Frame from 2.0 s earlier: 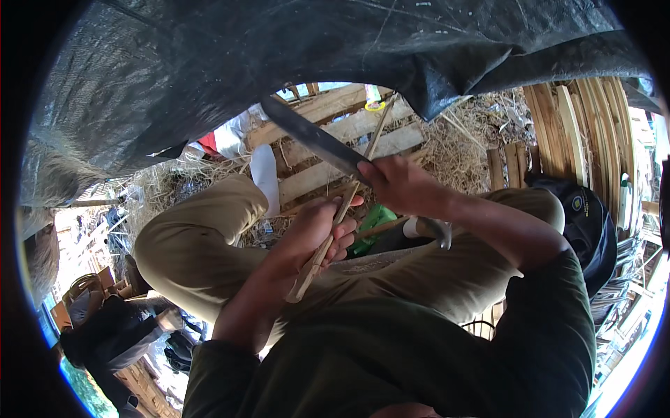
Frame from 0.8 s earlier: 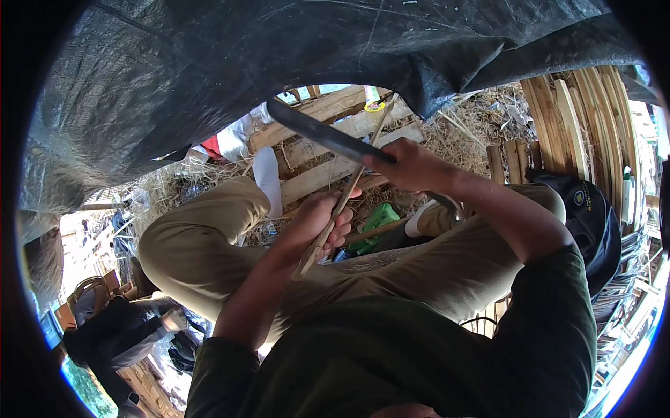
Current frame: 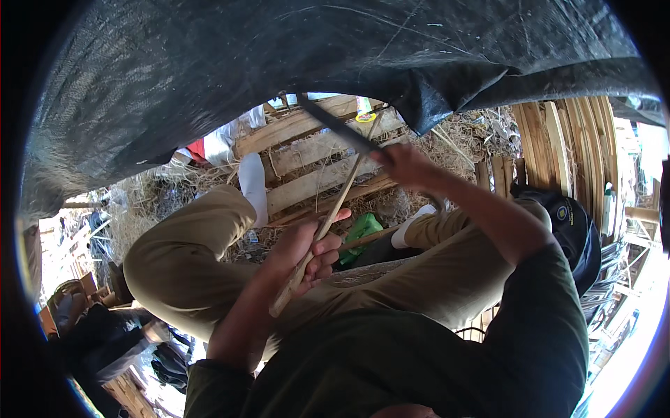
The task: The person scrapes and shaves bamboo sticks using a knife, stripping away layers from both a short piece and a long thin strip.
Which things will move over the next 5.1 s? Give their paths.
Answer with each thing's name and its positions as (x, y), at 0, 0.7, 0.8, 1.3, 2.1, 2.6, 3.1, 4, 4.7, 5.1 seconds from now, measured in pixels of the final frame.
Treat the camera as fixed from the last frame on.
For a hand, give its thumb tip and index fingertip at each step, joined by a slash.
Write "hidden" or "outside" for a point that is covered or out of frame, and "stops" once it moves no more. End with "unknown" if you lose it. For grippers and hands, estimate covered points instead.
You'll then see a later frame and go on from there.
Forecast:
large knife with dark blade: (356, 140) (341, 154) (344, 151) (345, 157) (351, 157) (346, 171) (347, 178) (433, 176) (567, 266) (598, 323)
long thin bamboo strip: (348, 184) (348, 184) (347, 185) (349, 184) (346, 193) (352, 205) (355, 207) (417, 253) (554, 260) (568, 290)
left hand: (324, 222)/(344, 217) (328, 219)/(346, 216) (328, 218)/(346, 213) (330, 215)/(346, 210) (328, 220)/(348, 213) (341, 217)/(355, 214) (348, 213)/(361, 215) (420, 248)/(427, 260) (464, 201)/(497, 162) (497, 205)/(512, 202)
right hand: (371, 157)/(382, 164) (370, 167)/(380, 175) (375, 155)/(385, 171) (370, 167)/(379, 179) (373, 170)/(384, 189) (355, 193)/(378, 210) (363, 201)/(376, 215) (420, 174)/(411, 190) (565, 271)/(559, 278) (604, 323)/(595, 326)

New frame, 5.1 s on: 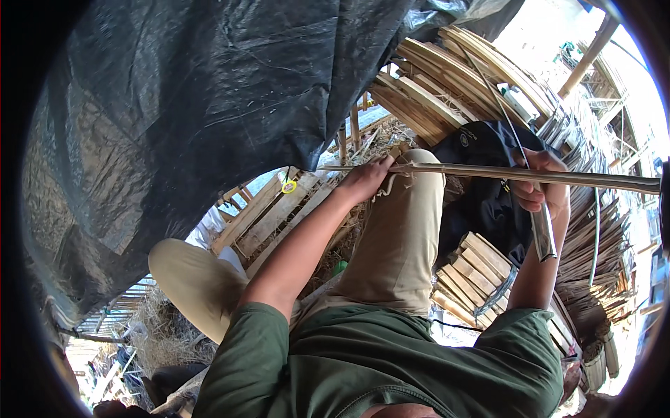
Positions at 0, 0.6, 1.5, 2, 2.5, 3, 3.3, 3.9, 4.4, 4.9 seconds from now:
large knife with dark blade: (523, 157) (552, 142) (634, 157) (557, 148) (445, 121) (352, 140) (339, 156) (362, 116) (268, 151) (277, 204)
long thin bamboo strip: (476, 171) (501, 133) (495, 147) (401, 147) (348, 204) (326, 188) (319, 176) (284, 216) (284, 265) (277, 260)
left hand: (376, 174)/(386, 163) (480, 138)/(477, 131) (483, 164)/(486, 128) (393, 170)/(398, 141) (299, 249)/(285, 269) (309, 148)/(337, 178) (309, 165)/(326, 193) (278, 216)/(283, 247) (278, 270)/(287, 294) (268, 281)/(281, 302)
right hand: (531, 150)/(522, 161) (572, 123)/(538, 120) (638, 124)/(635, 111) (558, 107)/(555, 110) (435, 98)/(435, 107) (340, 134)/(343, 148) (328, 152)/(326, 167) (361, 138)/(362, 145) (298, 161)/(300, 156) (305, 201)/(304, 198)

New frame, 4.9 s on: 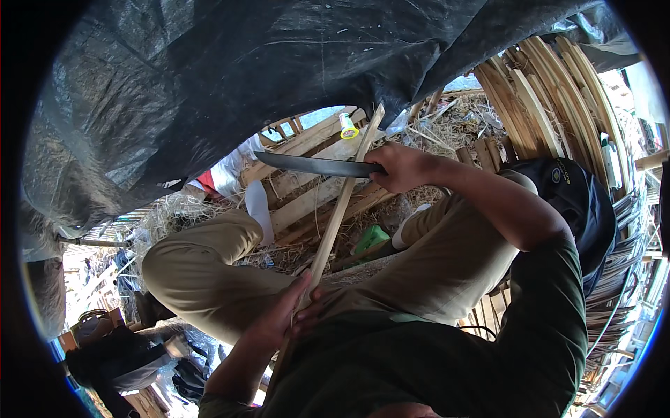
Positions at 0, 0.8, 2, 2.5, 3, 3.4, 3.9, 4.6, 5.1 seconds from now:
large knife with dark blade: (340, 168) (341, 148) (352, 139) (344, 147) (317, 197) (337, 172) (327, 192) (359, 120) (350, 129)
long thin bamboo strip: (326, 248) (327, 217) (329, 235) (334, 232) (329, 225) (330, 222) (326, 217) (317, 224) (305, 219)
left hand: (307, 272)/(316, 300) (322, 208)/(325, 231) (336, 214)/(341, 216) (324, 201)/(336, 211) (336, 212)/(339, 220) (333, 215)/(336, 224) (327, 212)/(331, 224) (319, 215)/(323, 226) (309, 216)/(312, 226)
right hand: (377, 177)/(376, 172) (379, 168)/(378, 165) (348, 163)/(364, 179) (353, 151)/(383, 174) (348, 196)/(380, 200) (360, 168)/(394, 180) (359, 175)/(387, 180) (378, 131)/(405, 142) (382, 133)/(399, 129)

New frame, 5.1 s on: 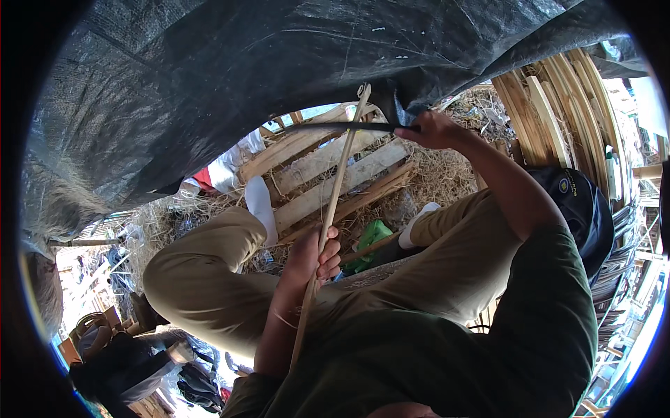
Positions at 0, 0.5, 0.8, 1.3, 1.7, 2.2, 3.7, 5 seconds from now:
large knife with dark blade: (366, 126) (388, 105) (383, 126) (393, 113) (395, 110) (369, 154) (371, 124) (380, 115)
long thin bamboo strip: (326, 230) (325, 235) (328, 242) (327, 249) (322, 243) (312, 234) (338, 245) (342, 246)
left hand: (329, 227)/(333, 238) (326, 235)/(331, 244) (328, 241)/(333, 250) (329, 250)/(334, 258) (323, 242)/(328, 248) (314, 227)/(320, 231) (338, 230)/(343, 238) (342, 239)/(347, 249)
right hand: (401, 134)/(417, 129) (406, 126)/(422, 118) (412, 131)/(428, 127) (412, 124)/(429, 124) (410, 118)/(429, 117) (393, 160)/(429, 185) (387, 143)/(414, 153) (402, 122)/(419, 117)

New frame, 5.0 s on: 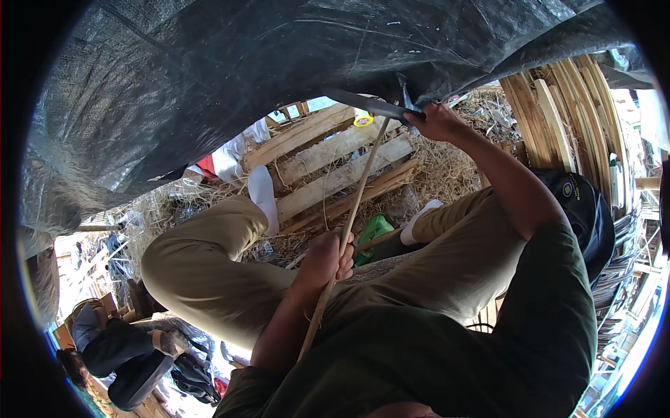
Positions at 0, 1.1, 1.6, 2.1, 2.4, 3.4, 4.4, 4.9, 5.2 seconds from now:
large knife with dark blade: (387, 110) (338, 170) (353, 140) (377, 119) (351, 138) (359, 138) (353, 143) (363, 124) (336, 174)
long thin bamboo strip: (344, 238) (341, 225) (342, 225) (345, 225) (343, 224) (343, 219) (335, 229) (340, 224) (349, 228)
left hand: (346, 231)/(350, 241) (341, 229)/(346, 236) (341, 229)/(347, 234) (344, 227)/(348, 236) (341, 225)/(346, 234) (341, 224)/(345, 231) (332, 225)/(339, 235) (337, 226)/(345, 236) (343, 229)/(350, 238)
right hand: (409, 118)/(426, 114) (368, 164)/(389, 170) (372, 152)/(397, 153) (382, 141)/(401, 147) (375, 150)/(396, 151) (374, 167)/(393, 159) (374, 149)/(401, 158) (377, 143)/(397, 153) (366, 178)/(386, 175)

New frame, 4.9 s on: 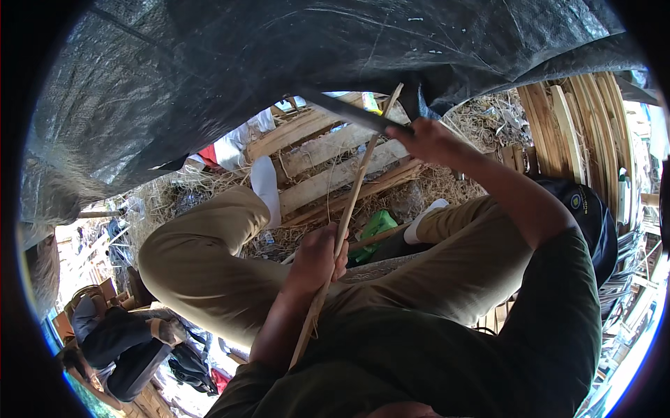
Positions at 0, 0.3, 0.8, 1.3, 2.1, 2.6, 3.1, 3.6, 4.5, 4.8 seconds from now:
large knife with dark blade: (372, 121) (341, 172) (358, 136) (340, 174) (384, 112) (385, 117) (370, 136) (331, 189) (350, 174) (363, 175)
right hand: (386, 142)/(406, 152) (372, 178)/(393, 175) (380, 169)/(392, 157) (367, 183)/(397, 199) (405, 129)/(422, 133) (394, 134)/(419, 144) (387, 158)/(412, 167) (368, 185)/(395, 197) (375, 183)/(398, 184) (379, 185)/(409, 201)

